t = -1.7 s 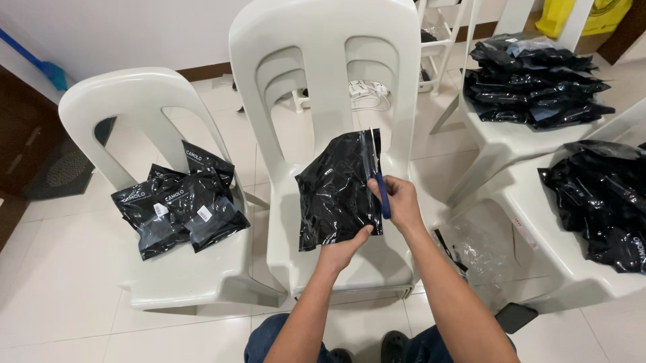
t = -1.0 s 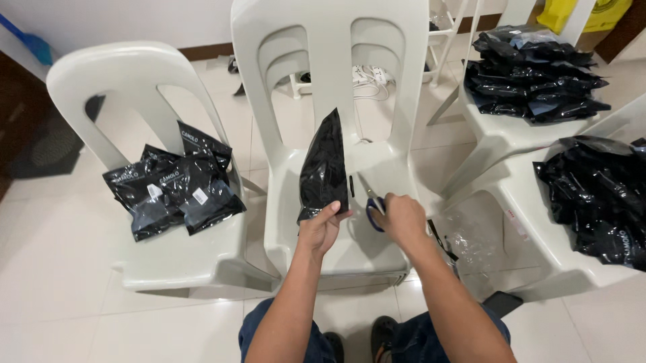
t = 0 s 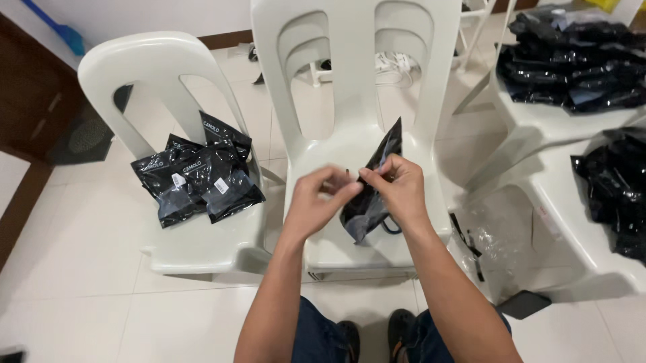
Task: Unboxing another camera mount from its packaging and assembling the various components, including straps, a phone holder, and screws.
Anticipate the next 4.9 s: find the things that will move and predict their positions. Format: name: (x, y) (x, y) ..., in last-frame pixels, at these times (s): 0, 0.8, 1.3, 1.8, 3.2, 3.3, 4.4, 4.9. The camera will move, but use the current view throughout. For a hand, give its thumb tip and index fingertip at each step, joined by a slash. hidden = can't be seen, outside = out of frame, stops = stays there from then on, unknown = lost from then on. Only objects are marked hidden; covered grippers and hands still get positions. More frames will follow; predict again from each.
black plastic pouch: (371, 187) (375, 178) (379, 176) (384, 183) (370, 177) (373, 178) (374, 165) (358, 150)
left hand: (360, 188)/(353, 180) (382, 175)/(379, 170) (376, 170)/(374, 173) (383, 174)/(387, 183) (363, 182)/(352, 189) (352, 181)/(344, 190) (308, 149)/(342, 149) (318, 189)/(325, 147)
right hand: (363, 170)/(376, 175) (381, 169)/(383, 173) (384, 169)/(383, 165) (385, 173)/(387, 181) (384, 186)/(388, 188) (396, 180)/(399, 184) (402, 176)/(403, 167) (397, 179)/(389, 165)

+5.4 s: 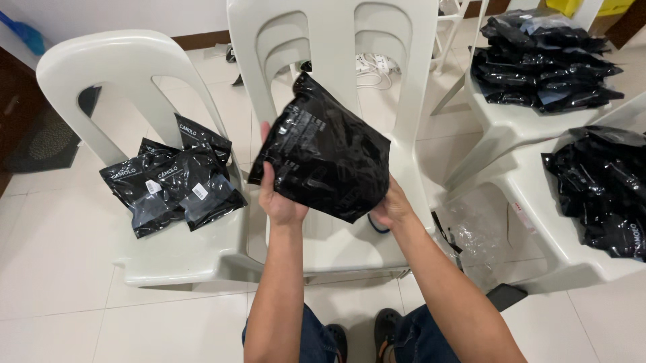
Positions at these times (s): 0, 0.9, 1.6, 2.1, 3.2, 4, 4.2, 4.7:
black plastic pouch: (325, 151) (286, 142) (343, 177) stops
small clear plastic bag: hidden (398, 187) (327, 169) (332, 171) (359, 174) (347, 177) (353, 177) (343, 156)
larger clear zip bag: hidden (403, 211) (353, 198) (356, 207) stops
black phone holder clamp: hidden hidden (327, 172) (332, 174) hidden hidden (351, 181) (340, 160)
left hand: (266, 159)/(262, 123) (240, 160)/(253, 146) (317, 173)/(314, 169) (319, 182)/(313, 180) (361, 180)/(355, 178) (346, 187)/(338, 190) (339, 179)/(334, 186) (320, 155)/(323, 146)
right hand: (370, 184)/(366, 166) (412, 179)/(392, 164) (350, 171)/(356, 161) (357, 180)/(360, 167) (350, 193)/(358, 187) (358, 179)/(367, 179) (375, 167)/(377, 171) (370, 156)/(369, 155)

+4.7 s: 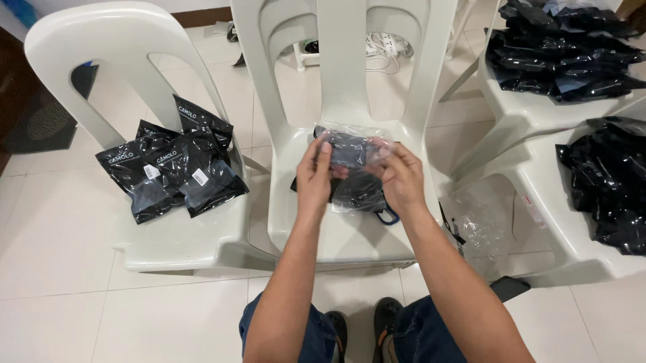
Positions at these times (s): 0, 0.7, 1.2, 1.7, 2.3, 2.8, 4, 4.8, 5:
small clear plastic bag: (351, 147) (331, 155) (291, 144) (380, 154) (476, 209) hidden hidden hidden hidden
larger clear zip bag: (358, 193) (358, 193) (358, 193) (358, 193) (358, 193) (358, 193) (360, 169) (364, 175) (365, 171)
black phone holder clamp: (346, 150) (337, 158) (322, 153) (325, 163) (329, 176) (329, 176) hidden hidden hidden
left hand: (327, 145)/(329, 135) (298, 137)/(303, 143) (254, 142)/(263, 145) (355, 147)/(354, 147) (504, 212)/(498, 179) (406, 167)/(410, 153) (362, 157)/(363, 154) (374, 176)/(368, 170) (371, 167)/(369, 162)
right hand: (380, 147)/(379, 146) (357, 168)/(356, 165) (326, 158)/(330, 147) (409, 148)/(394, 136) (490, 214)/(485, 215) (424, 162)/(428, 158) (373, 163)/(375, 164) (374, 176)/(375, 179) (377, 168)/(374, 176)

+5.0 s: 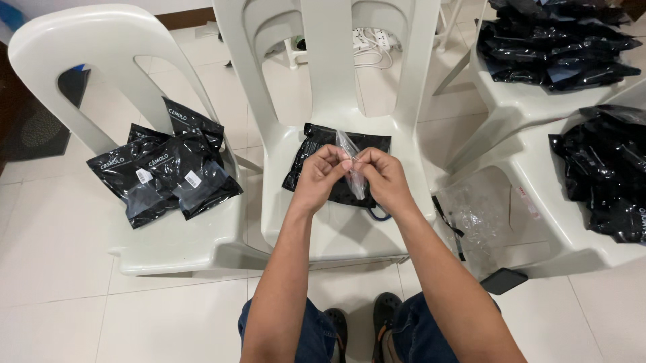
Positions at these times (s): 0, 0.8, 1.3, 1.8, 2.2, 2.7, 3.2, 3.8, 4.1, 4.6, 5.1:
larger clear zip bag: (350, 166) (342, 155) (346, 140) (342, 144) (315, 150) (305, 143) (353, 151) (307, 133) (301, 136) (387, 131) (467, 201)
black strap mount: hidden (331, 155) (341, 138) (345, 142) (366, 135) (354, 172) (354, 177) (353, 183) stops
small black screw adapter: hidden hidden hidden hidden (307, 161) (294, 158) (357, 166) (360, 137) (327, 155) hidden hidden
left hand: (352, 162)/(350, 157) (362, 164)/(363, 161) (315, 139)/(319, 130) (314, 140)/(316, 135) (291, 152)/(294, 149) (275, 145)/(280, 143) (345, 135)/(345, 125) (277, 138)/(281, 131) (278, 147)/(282, 142) (360, 143)/(356, 132) (389, 160)/(396, 156)
right hand: (357, 164)/(355, 172) (364, 163)/(352, 150) (353, 156)/(360, 146) (352, 153)/(363, 142) (386, 130)/(387, 133) (356, 166)/(373, 148) (378, 154)/(353, 148) (355, 134)/(353, 128) (326, 155)/(318, 145) (410, 140)/(407, 145) (488, 198)/(477, 216)

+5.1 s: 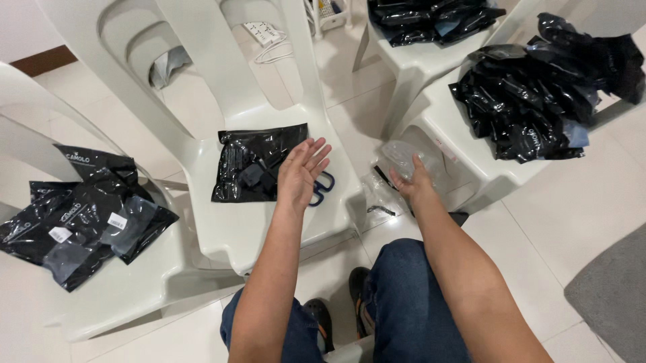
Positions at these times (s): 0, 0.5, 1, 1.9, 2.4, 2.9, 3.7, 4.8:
black phone holder clamp: (252, 176) hidden hidden hidden hidden (257, 169) (234, 151) (233, 166)
small black screw adapter: hidden hidden (252, 158) (261, 142) (274, 136) (309, 118) (288, 138) (268, 150)
left hand: (305, 145)/(312, 140) (242, 161)/(244, 150) (256, 159)/(253, 152) (264, 149)/(256, 137) (266, 146)/(255, 127) (272, 172)/(261, 158) (247, 159)/(231, 146) (261, 179)/(241, 152)
right hand: (414, 154)/(413, 172) (296, 120)/(296, 122) (296, 139)/(289, 136) (262, 149)/(256, 134) (280, 132)/(282, 126) (314, 110)/(314, 109) (283, 140)/(285, 131) (272, 136)/(274, 139)

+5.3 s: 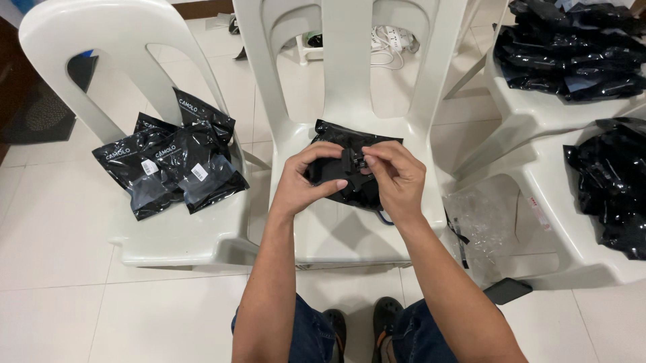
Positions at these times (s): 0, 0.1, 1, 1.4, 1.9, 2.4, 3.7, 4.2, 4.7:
left hand: (349, 185)/(343, 156) (349, 185)/(344, 156) (351, 190)/(352, 162) (348, 187)/(348, 159) (344, 187)/(344, 159) (345, 189)/(346, 161) (345, 190)/(346, 158) (350, 194)/(349, 168) (352, 192)/(351, 164)
right hand: (366, 155)/(363, 151) (365, 157)/(360, 151) (365, 161)/(370, 146) (362, 161)/(372, 189) (358, 183)/(356, 161) (356, 166)/(358, 162) (357, 186)/(364, 147) (361, 177)/(362, 157) (369, 173)/(373, 158)

